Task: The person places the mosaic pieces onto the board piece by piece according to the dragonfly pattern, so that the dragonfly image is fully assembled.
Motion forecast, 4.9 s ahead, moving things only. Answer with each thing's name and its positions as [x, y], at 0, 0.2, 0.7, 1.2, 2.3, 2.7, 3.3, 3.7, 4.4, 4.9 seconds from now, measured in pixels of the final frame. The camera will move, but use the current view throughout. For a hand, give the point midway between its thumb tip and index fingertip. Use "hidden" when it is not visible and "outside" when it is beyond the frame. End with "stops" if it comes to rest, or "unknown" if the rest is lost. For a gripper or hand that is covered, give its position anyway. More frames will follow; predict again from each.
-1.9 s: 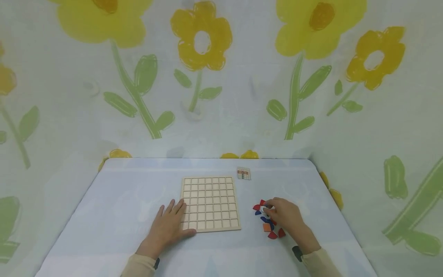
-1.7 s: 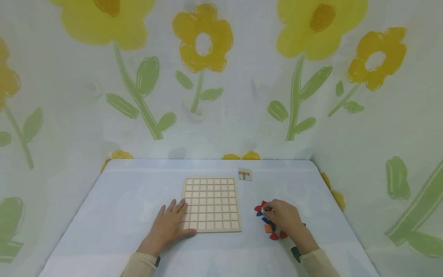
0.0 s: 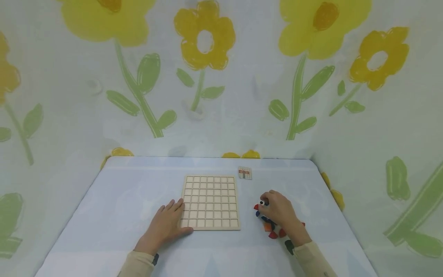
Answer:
white eye tile: [262, 203] [257, 200] [241, 191] [219, 188] [205, 184] stops
right hand: [260, 205] [255, 202] [238, 193] [216, 189] [202, 185] [201, 186] [200, 186] [200, 186] [204, 188] [220, 187]

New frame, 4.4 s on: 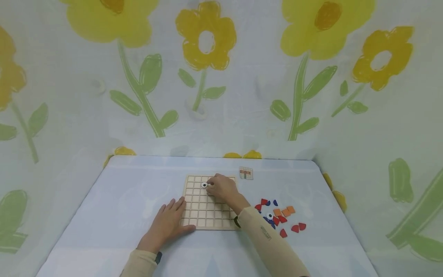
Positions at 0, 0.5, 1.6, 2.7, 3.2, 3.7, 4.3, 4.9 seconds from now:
white eye tile: [270, 215] hidden [269, 215] [269, 213] [269, 212] [269, 212] [267, 207] [246, 195]
right hand: [205, 187] [221, 187] [267, 216] [267, 218] [267, 216] [268, 217] [263, 211] [242, 197]

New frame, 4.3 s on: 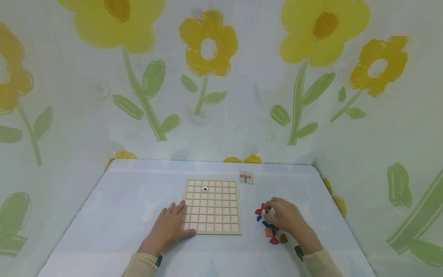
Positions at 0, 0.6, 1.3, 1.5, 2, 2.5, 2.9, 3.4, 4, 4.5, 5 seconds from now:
white eye tile: [267, 211] [246, 199] [227, 192] [223, 191] [214, 188] stops
right hand: [263, 215] [242, 200] [223, 193] [219, 193] [210, 190] [209, 190] [208, 191] [208, 191] [214, 186] [242, 189] [278, 204]

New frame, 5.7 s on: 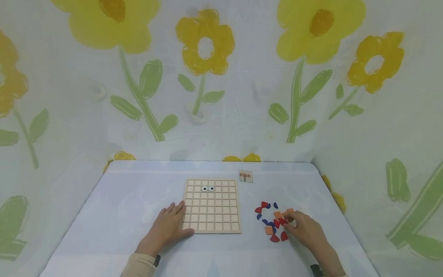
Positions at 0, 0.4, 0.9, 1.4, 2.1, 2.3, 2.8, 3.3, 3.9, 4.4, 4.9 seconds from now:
red quarter-circle tile: [283, 222] [283, 222] [285, 222] [285, 222] [284, 222] [281, 217] [256, 207] [234, 200] [217, 189] [208, 192] [206, 194]
right hand: [283, 225] [282, 225] [285, 227] [285, 227] [285, 226] [280, 221] [255, 211] [233, 203] [216, 192] [207, 194] [203, 197]

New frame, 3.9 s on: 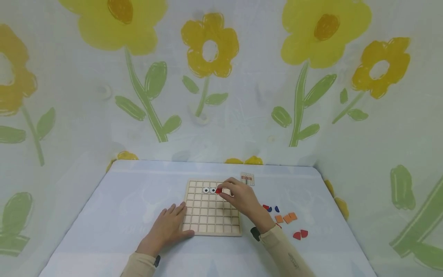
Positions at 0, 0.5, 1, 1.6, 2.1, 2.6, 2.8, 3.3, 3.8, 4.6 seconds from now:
red quarter-circle tile: [218, 191] [210, 193] [207, 196] stops
right hand: [217, 194] [208, 196] [205, 198] [202, 201] [202, 200] [202, 199] [202, 199] [205, 197] [226, 194] [270, 205]

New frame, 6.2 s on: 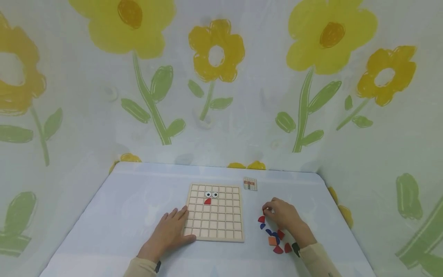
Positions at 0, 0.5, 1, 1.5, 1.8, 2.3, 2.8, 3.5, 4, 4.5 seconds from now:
red quarter-circle tile: [265, 210] [265, 212] [267, 210] [267, 210] [265, 207] [256, 203] [244, 198] [224, 198] [216, 199] [215, 200]
right hand: [263, 215] [262, 216] [263, 214] [265, 214] [263, 211] [253, 207] [241, 202] [220, 201] [212, 202] [210, 202]

